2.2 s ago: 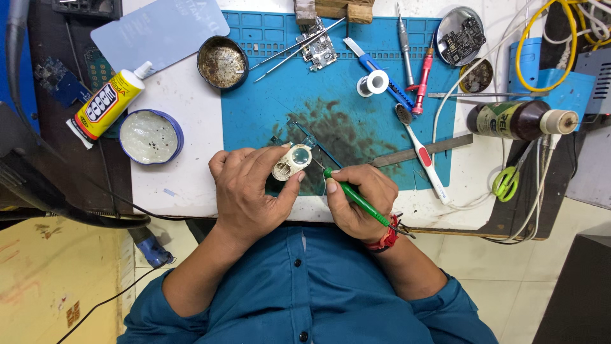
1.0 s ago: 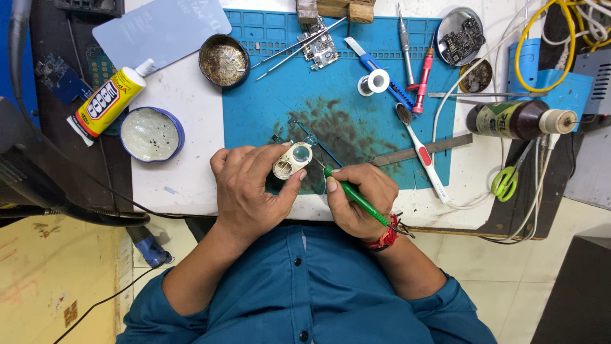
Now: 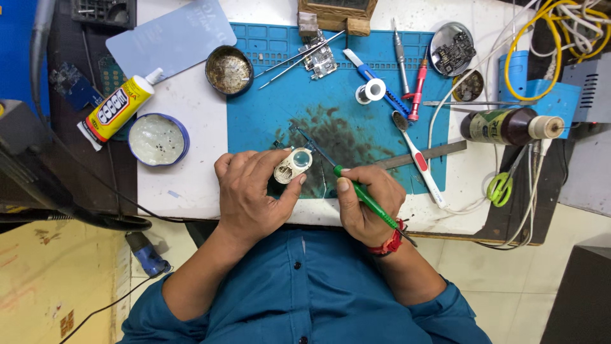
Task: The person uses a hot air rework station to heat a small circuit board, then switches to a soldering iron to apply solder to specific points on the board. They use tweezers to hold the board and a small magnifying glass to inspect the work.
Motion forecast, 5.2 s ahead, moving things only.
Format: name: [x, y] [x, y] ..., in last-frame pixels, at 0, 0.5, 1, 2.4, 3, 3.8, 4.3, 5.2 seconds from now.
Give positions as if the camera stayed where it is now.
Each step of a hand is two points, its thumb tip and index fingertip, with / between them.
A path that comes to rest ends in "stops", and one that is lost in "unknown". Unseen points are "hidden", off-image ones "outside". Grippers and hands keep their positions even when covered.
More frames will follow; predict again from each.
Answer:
small white magnifying loupe: [293, 165] [293, 165] [293, 164] [293, 164] [293, 163] [293, 164] [293, 164] [243, 128]
green soldering iron: [362, 193] [353, 197] [350, 195] [349, 194] [350, 194] [348, 194] [350, 193] [359, 194]
left hand: [302, 178]/[289, 153] [301, 176]/[289, 152] [303, 177]/[288, 151] [302, 175]/[288, 151] [301, 176]/[287, 150] [302, 175]/[288, 151] [302, 176]/[288, 151] [276, 159]/[257, 132]
right hand: [342, 178]/[348, 175] [336, 181]/[341, 181] [332, 179]/[338, 179] [329, 177]/[334, 179] [330, 177]/[336, 178] [329, 178]/[335, 178] [331, 177]/[336, 178] [340, 177]/[346, 175]

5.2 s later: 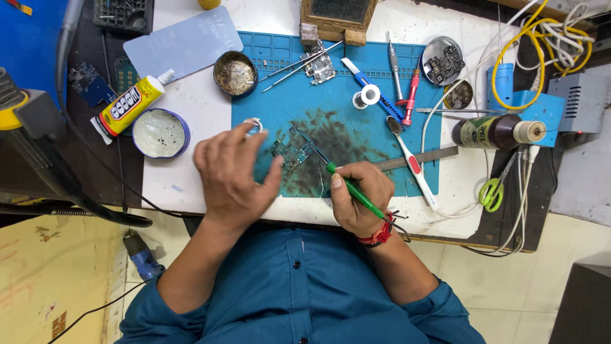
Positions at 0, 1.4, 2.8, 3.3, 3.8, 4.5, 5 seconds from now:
left hand: [278, 159]/[261, 133] [297, 169]/[285, 157] stops

